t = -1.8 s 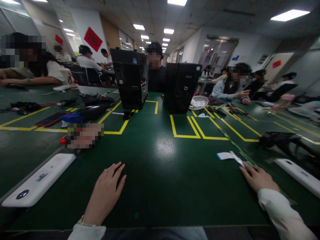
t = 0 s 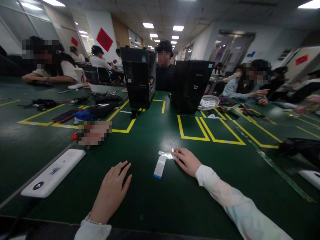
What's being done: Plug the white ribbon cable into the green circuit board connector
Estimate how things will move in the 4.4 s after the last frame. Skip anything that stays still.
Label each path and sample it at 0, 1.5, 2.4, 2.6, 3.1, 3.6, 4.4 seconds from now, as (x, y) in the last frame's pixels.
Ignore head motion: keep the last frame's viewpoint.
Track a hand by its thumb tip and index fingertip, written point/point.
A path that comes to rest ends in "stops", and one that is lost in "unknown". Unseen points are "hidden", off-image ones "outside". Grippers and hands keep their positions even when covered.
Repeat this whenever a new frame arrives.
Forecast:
white ribbon cable: (162, 161) (145, 187) stops
long green circuit board: (262, 155) (261, 151) (243, 163) (241, 163) (215, 158) (160, 153) (158, 153)
right hand: (177, 159)/(172, 154) (248, 152)/(258, 154) (281, 189)/(286, 183) (282, 188)/(283, 182) (247, 172)/(244, 163) (192, 162)/(191, 155) (179, 164)/(175, 157)

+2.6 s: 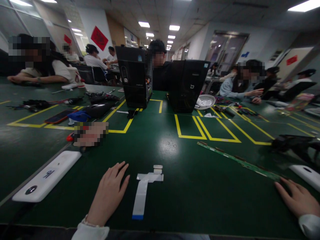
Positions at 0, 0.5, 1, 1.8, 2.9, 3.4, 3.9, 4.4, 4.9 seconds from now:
white ribbon cable: (143, 187) (143, 187) (143, 187) (143, 187) (153, 173) (153, 171) (153, 170) (155, 179) (155, 179)
long green circuit board: (237, 160) (211, 156) (157, 153) (154, 153) stops
left hand: (129, 177)/(128, 165) (129, 177)/(128, 165) (129, 177)/(128, 165) (129, 176)/(129, 164) (171, 181)/(172, 167) (171, 179)/(171, 166) (172, 177)/(172, 166) (145, 178)/(144, 164) (137, 177)/(136, 163)
right hand: (274, 183)/(276, 176) (242, 168)/(240, 160) (190, 161)/(188, 153) (177, 163)/(173, 156) (177, 168)/(172, 158) (177, 168)/(172, 158) (177, 168)/(172, 158) (177, 168)/(172, 158) (176, 168)/(168, 161)

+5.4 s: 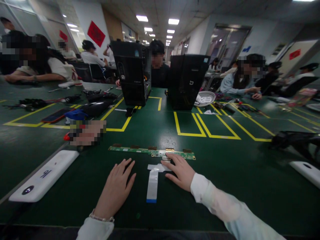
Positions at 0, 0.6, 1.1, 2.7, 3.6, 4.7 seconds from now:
white ribbon cable: (154, 177) (184, 190) (230, 182) (241, 149) (189, 144) (139, 187)
long green circuit board: (151, 152) (175, 161) (239, 164) (263, 151) stops
right hand: (167, 175)/(162, 162) (199, 190)/(190, 174) (250, 193)/(241, 178) (252, 157)/(256, 156) (202, 152)/(200, 146) (172, 171)/(165, 159)

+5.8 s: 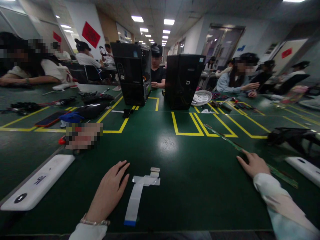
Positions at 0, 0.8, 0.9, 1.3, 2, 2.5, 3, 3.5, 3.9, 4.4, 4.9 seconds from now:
white ribbon cable: (138, 190) (138, 190) (138, 190) (138, 190) (138, 190) (138, 190) (151, 181) (159, 178) (158, 173) stops
long green circuit board: (242, 151) (232, 157) (230, 156) (211, 154) (164, 156) (153, 156) (153, 158) (149, 160) stops
right hand: (238, 155)/(242, 151) (248, 166)/(252, 162) (245, 166)/(249, 161) (230, 165)/(229, 156) (189, 166)/(185, 155) (179, 168)/(175, 157) (178, 170)/(174, 159) (173, 170)/(168, 160) stops

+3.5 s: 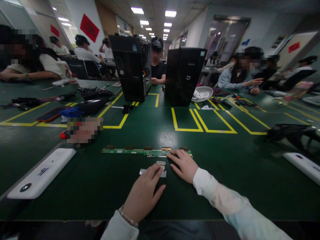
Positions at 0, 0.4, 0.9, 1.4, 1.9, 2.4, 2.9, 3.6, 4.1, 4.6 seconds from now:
white ribbon cable: (158, 171) (157, 167) (159, 167) (159, 165) (163, 166) (149, 177) (149, 178) (172, 174) (204, 159) (228, 149)
long green circuit board: (147, 152) (147, 152) (147, 152) (147, 151) (148, 151) (148, 151) (147, 152) (170, 149) (210, 146) (240, 144)
left hand: (163, 185)/(164, 168) (170, 182)/(167, 164) (169, 178)/(166, 163) (171, 174)/(165, 161) (168, 173)/(163, 157) (134, 176)/(134, 163) (137, 174)/(136, 161) stops
right hand: (171, 164)/(167, 155) (172, 164)/(166, 155) (172, 165)/(166, 155) (173, 165)/(167, 155) (173, 165)/(166, 155) (173, 164)/(167, 155) (166, 175)/(160, 162) (188, 171)/(181, 161) (219, 164)/(214, 155) (243, 157)/(242, 152)

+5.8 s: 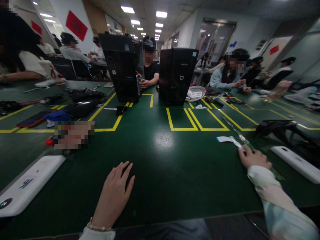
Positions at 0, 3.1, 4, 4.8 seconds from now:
left hand: (134, 177)/(133, 164) (119, 192)/(130, 175) (121, 182)/(124, 170) (122, 181)/(125, 169)

